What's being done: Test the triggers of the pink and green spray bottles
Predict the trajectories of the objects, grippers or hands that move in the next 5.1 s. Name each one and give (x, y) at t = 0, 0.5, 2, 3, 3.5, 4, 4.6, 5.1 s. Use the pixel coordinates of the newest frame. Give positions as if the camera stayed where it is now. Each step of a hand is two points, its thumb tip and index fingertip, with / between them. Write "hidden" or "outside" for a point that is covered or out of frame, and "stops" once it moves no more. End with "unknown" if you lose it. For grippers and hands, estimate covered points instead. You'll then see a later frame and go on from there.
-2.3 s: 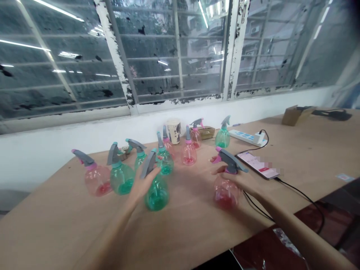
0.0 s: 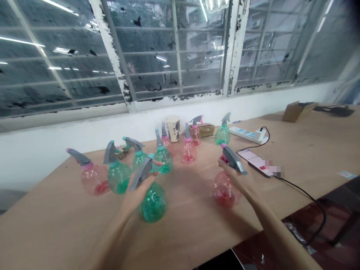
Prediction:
pink spray bottle: (226, 186) (224, 185) (223, 187) (219, 185) (218, 187) (216, 186) (212, 184) (206, 187)
right hand: (219, 160)/(221, 162) (219, 163)/(217, 151) (213, 163)/(217, 167) (211, 164)/(211, 150) (209, 165)/(210, 164) (206, 168)/(205, 159) (200, 166)/(199, 157) (194, 167)/(196, 168)

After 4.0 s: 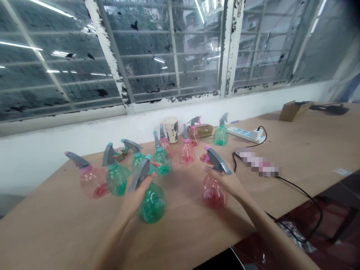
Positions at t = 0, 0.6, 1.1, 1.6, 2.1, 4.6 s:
pink spray bottle: (215, 187) (211, 185) (204, 187) (202, 186) (202, 183) (205, 146)
green spray bottle: (220, 133) (220, 133) (220, 133) (220, 133) (220, 133) (244, 151)
right hand: (204, 169)/(203, 159) (198, 167)/(197, 158) (192, 168)/(195, 169) (191, 169)/(189, 160) (193, 173)/(192, 170) (242, 139)/(239, 139)

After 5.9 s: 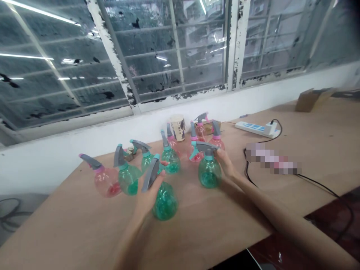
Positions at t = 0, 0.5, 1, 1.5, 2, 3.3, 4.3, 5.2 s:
green spray bottle: (209, 169) (207, 172) (208, 172) (207, 172) (208, 171) (205, 177) hidden (196, 185)
left hand: (165, 171)/(166, 165) (164, 170)/(164, 167) (166, 171)/(166, 166) (165, 171)/(166, 165) (166, 172)/(167, 167) (167, 173)/(168, 167) (165, 173)/(166, 175) (167, 174)/(168, 166)
right hand: (214, 150)/(205, 149) (206, 161)/(201, 155) (206, 161)/(201, 155) (209, 162)/(204, 152) (218, 155)/(207, 147) (203, 166)/(201, 169) unknown

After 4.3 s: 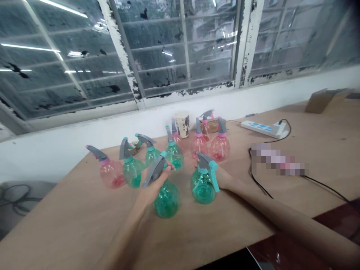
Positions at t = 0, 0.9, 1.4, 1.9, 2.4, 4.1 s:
green spray bottle: (165, 196) (164, 195) (163, 196) (162, 199) (163, 196) (236, 129)
green spray bottle: hidden (201, 180) (194, 160) stops
left hand: (170, 167)/(171, 169) (172, 168)/(173, 161) (172, 169)/(173, 163) (169, 167)/(169, 174) (171, 168)/(169, 159) (201, 163)/(185, 151)

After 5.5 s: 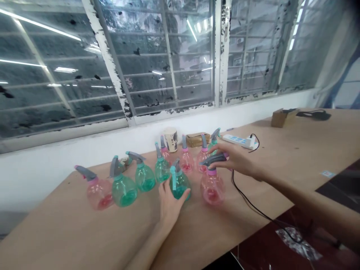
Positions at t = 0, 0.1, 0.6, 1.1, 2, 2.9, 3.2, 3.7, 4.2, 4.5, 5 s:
green spray bottle: (179, 183) (178, 185) (180, 186) (183, 185) (179, 205) (163, 209) (158, 202) (155, 200) stops
pink spray bottle: (212, 184) (210, 184) (209, 183) (210, 183) (192, 186) (190, 188) (197, 187) (213, 182) (206, 179) stops
left hand: (186, 188)/(171, 176) (185, 190)/(168, 178) (177, 188)/(166, 174) (185, 189)/(173, 175) (180, 194)/(175, 183) (164, 189)/(164, 176) (158, 184)/(154, 173) (157, 184)/(153, 181) stops
right hand: (210, 165)/(209, 155) (209, 168)/(207, 156) (222, 167)/(226, 148) (204, 174)/(224, 156) (182, 179)/(187, 156) (180, 175)/(175, 162) (191, 174)/(184, 167) (206, 163)/(211, 166) (200, 163)/(196, 154) (200, 163)/(195, 152) (196, 161)/(197, 160)

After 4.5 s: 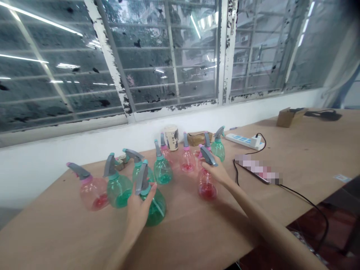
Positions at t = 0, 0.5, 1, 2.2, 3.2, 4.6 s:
pink spray bottle: (208, 180) (207, 180) (206, 180) (205, 181) (194, 176) (190, 175)
right hand: (202, 163)/(197, 151) (198, 161)/(199, 160) (197, 161)/(196, 157) (196, 161)/(198, 162) (185, 158)/(184, 154) (180, 158)/(179, 150)

